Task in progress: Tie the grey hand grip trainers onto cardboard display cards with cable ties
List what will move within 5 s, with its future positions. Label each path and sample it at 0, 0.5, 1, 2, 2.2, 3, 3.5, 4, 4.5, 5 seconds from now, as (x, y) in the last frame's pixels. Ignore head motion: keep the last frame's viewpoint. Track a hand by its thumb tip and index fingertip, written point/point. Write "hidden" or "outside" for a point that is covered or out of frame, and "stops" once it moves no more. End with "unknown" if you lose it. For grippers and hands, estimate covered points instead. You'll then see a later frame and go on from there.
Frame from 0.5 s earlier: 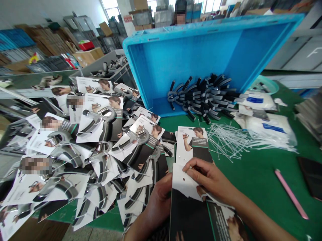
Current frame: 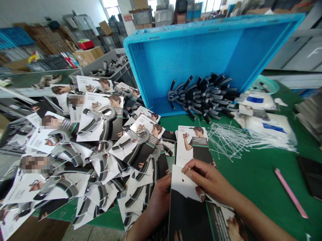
printed cardboard display card: (202, 211) (201, 204) (201, 204) (201, 202) (202, 202) (202, 198) (199, 198) (200, 199) (202, 202) (204, 201)
white cable tie: (211, 199) (211, 194) (209, 194) (207, 194) (207, 193) (208, 191) (205, 189) (206, 191) (208, 193) hidden
left hand: (185, 185)/(189, 184) (186, 178)/(190, 180) (184, 180)/(188, 180) (180, 179)/(187, 180) (181, 179)/(187, 180) (184, 175)/(189, 176) (183, 175)/(187, 178) (181, 177)/(185, 179) (181, 181)/(187, 180) (173, 174)/(178, 173)
right hand: (188, 171)/(185, 173) (189, 167)/(186, 169) (186, 167)/(183, 169) (184, 166)/(182, 168) (185, 166)/(183, 168) (187, 164)/(185, 166) (186, 163)/(184, 164) (187, 164)/(184, 165) (188, 166)/(185, 168) (190, 164)/(186, 167)

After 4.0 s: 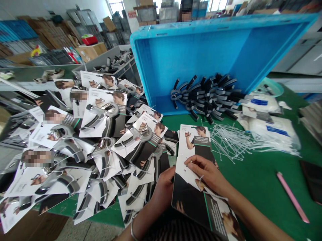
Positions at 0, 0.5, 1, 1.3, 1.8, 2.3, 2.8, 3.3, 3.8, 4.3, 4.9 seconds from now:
printed cardboard display card: (202, 199) (204, 203) (207, 202) (205, 205) (206, 208) (205, 207) (206, 207) (206, 205) (207, 201) (207, 208) (205, 208)
left hand: (183, 177)/(188, 179) (184, 181)/(190, 180) (176, 173)/(181, 173) (184, 178)/(186, 174) (182, 180)/(186, 178) (182, 179)/(186, 178) (178, 181)/(182, 180) (183, 176)/(185, 175) (182, 176)/(185, 176) (183, 178)/(181, 174) (177, 168)/(176, 165)
right hand: (190, 164)/(187, 165) (191, 166)/(188, 168) (193, 164)/(189, 167) (191, 168)/(188, 170) (191, 170)/(188, 171) (192, 169)/(188, 171) (192, 169)/(188, 171) (192, 165)/(189, 166) (194, 165)/(190, 166) (190, 177)/(188, 173) (186, 180)/(187, 175)

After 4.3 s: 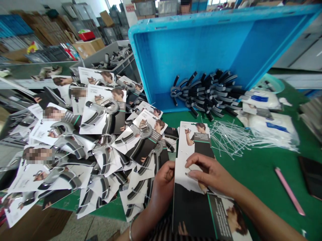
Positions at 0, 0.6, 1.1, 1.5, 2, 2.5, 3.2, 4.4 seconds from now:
printed cardboard display card: (206, 201) (204, 201) (204, 198) (205, 196) (201, 183) (197, 180) (197, 185) (194, 176)
white cable tie: hidden hidden (189, 165) (189, 168) (188, 163) (186, 164) (187, 165) (183, 166)
left hand: (183, 173)/(180, 169) (177, 163)/(176, 160) (177, 166)/(176, 160) (178, 167)/(178, 161) (178, 164)/(177, 158) (180, 161)/(179, 156) (179, 165)/(178, 160) (171, 162)/(168, 158)
right hand: (189, 172)/(188, 168) (186, 175)/(186, 170) (192, 168)/(191, 170) (195, 164)/(194, 166) (193, 158)/(192, 160) (189, 165)/(189, 164) (188, 166)/(190, 168) (201, 156)/(198, 156)

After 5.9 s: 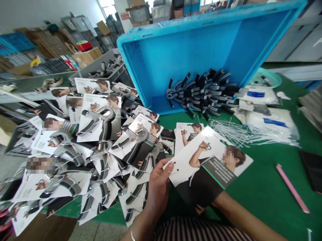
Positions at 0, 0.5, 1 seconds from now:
printed cardboard display card: (207, 167) (194, 142) (197, 155)
white cable tie: (174, 169) (177, 152) (178, 161)
left hand: (174, 163)/(174, 160) (177, 152)/(176, 153) (184, 162)/(180, 156)

